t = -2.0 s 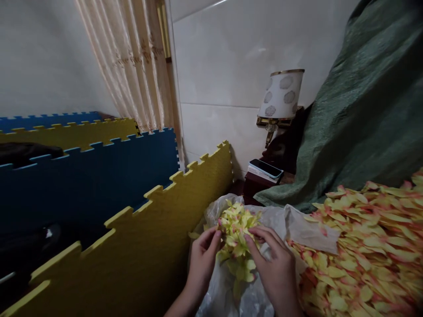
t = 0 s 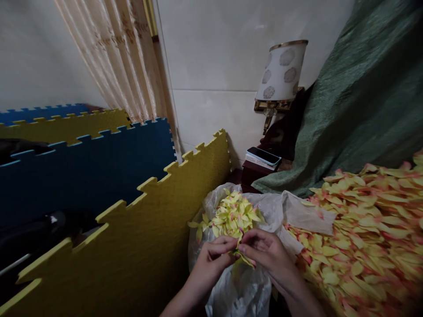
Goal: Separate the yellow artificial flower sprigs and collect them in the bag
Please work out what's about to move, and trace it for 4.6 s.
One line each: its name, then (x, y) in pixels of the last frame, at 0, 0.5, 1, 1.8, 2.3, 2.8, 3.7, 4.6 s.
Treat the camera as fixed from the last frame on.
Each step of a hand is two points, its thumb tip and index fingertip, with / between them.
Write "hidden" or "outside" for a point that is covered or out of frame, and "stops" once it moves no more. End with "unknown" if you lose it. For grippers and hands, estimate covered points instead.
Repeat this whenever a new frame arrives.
yellow artificial flower sprig stack: (241, 249) (248, 259) (249, 262) (206, 217) (244, 252) (246, 253) (251, 264) (255, 261)
left hand: (244, 255)/(248, 248) (252, 256)/(250, 248) (251, 248)/(254, 254) (205, 212)/(207, 217) (241, 237)/(242, 230) (246, 247)/(246, 233) (254, 253)/(255, 245) (257, 259)/(256, 250)
right hand: (238, 244)/(241, 244) (249, 249)/(247, 252) (255, 255)/(252, 256) (277, 214)/(277, 212) (238, 237)/(238, 235) (246, 241)/(244, 237) (252, 251)/(263, 250) (255, 254)/(259, 250)

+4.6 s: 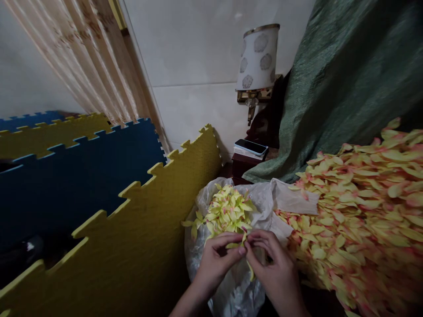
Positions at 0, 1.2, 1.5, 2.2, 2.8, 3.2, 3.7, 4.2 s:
yellow artificial flower sprig stack: (246, 251) (227, 229) (233, 245) (236, 244) (236, 245) (231, 230) (222, 225) (230, 240)
left hand: (247, 249)/(246, 240) (217, 217)/(218, 215) (236, 234)/(240, 228) (244, 251)/(247, 235) (242, 243)/(244, 234) (214, 220)/(214, 224) (210, 218)/(210, 217) (232, 236)/(230, 226)
right hand: (246, 244)/(249, 239) (242, 219)/(240, 217) (235, 238)/(233, 238) (235, 238)/(236, 239) (241, 239)/(237, 243) (255, 224)/(254, 223) (241, 207)/(238, 202) (227, 232)/(227, 229)

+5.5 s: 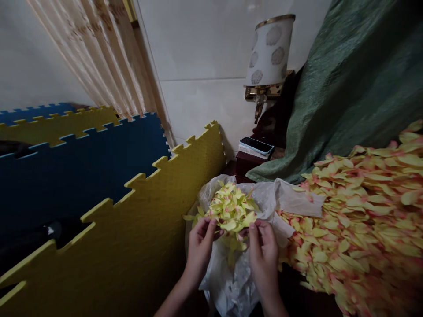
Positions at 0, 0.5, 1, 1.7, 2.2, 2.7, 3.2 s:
yellow artificial flower sprig stack: (231, 225) (239, 230) (229, 226) (240, 223) (236, 248) (224, 233) (225, 209)
left hand: (221, 220)/(222, 224) (219, 222)/(213, 218) (220, 212)/(218, 221) (238, 213)/(225, 218) (237, 238)/(226, 236) (223, 222)/(213, 218) (223, 195)/(214, 197)
right hand: (250, 224)/(249, 225) (269, 220)/(271, 220) (269, 218)/(274, 224) (251, 220)/(264, 236) (247, 246)/(241, 261) (250, 252)/(238, 255) (266, 196)/(269, 196)

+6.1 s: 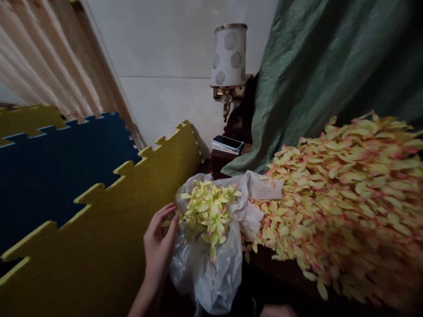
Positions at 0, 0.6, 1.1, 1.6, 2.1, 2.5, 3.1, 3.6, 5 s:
yellow-green artificial flower sprig stack: hidden outside (247, 298) (237, 266) (240, 277) (240, 274) (242, 275) (234, 242) (229, 258)
left hand: (179, 214)/(178, 207) (248, 298)/(256, 294) (246, 272)/(249, 272) (239, 261)/(235, 246) (244, 270)/(246, 256) (245, 266)/(250, 260) (245, 264)/(254, 265) (229, 236)/(226, 230) (225, 248)/(225, 243)

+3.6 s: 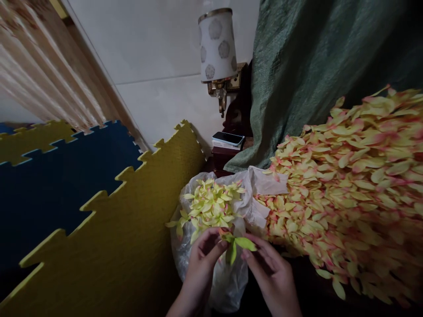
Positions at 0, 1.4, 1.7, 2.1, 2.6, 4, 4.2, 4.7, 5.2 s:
yellow-green artificial flower sprig stack: (235, 244) (231, 261) (229, 267) (230, 271) (231, 276) (226, 255) (224, 250) (220, 247) (212, 226)
left hand: (229, 239)/(227, 232) (224, 251)/(224, 246) (229, 255)/(229, 250) (229, 258)/(230, 254) (231, 262)/(232, 256) (225, 239)/(230, 235) (223, 240)/(229, 233) (211, 242)/(220, 230) (172, 215)/(176, 213)
right hand: (244, 251)/(242, 238) (237, 248)/(241, 237) (235, 253)/(235, 249) (234, 258)/(235, 257) (235, 259)/(235, 259) (233, 242)/(230, 241) (232, 239)/(230, 238) (233, 236)/(238, 248) (247, 227)/(246, 230)

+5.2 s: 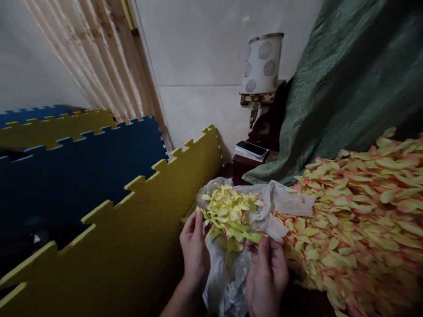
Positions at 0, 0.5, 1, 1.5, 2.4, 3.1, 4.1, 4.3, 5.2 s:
yellow-green artificial flower sprig stack: (233, 230) (227, 212) (230, 236) (232, 238) (237, 235) (211, 217) (237, 236) (237, 235) (240, 237)
left hand: (197, 210)/(199, 209) (207, 208)/(206, 203) (235, 232)/(237, 222) (239, 235)/(240, 227) (226, 221)/(231, 225) (198, 208)/(200, 207) (245, 238)/(247, 230) (245, 239)/(245, 229) (237, 230)/(241, 233)
right hand: (269, 239)/(266, 243) (251, 204)/(257, 202) (228, 229)/(232, 228) (229, 236)/(235, 231) (256, 233)/(254, 232) (276, 209)/(274, 209) (237, 234)/(239, 229) (238, 233)/(240, 229) (250, 237)/(248, 234)

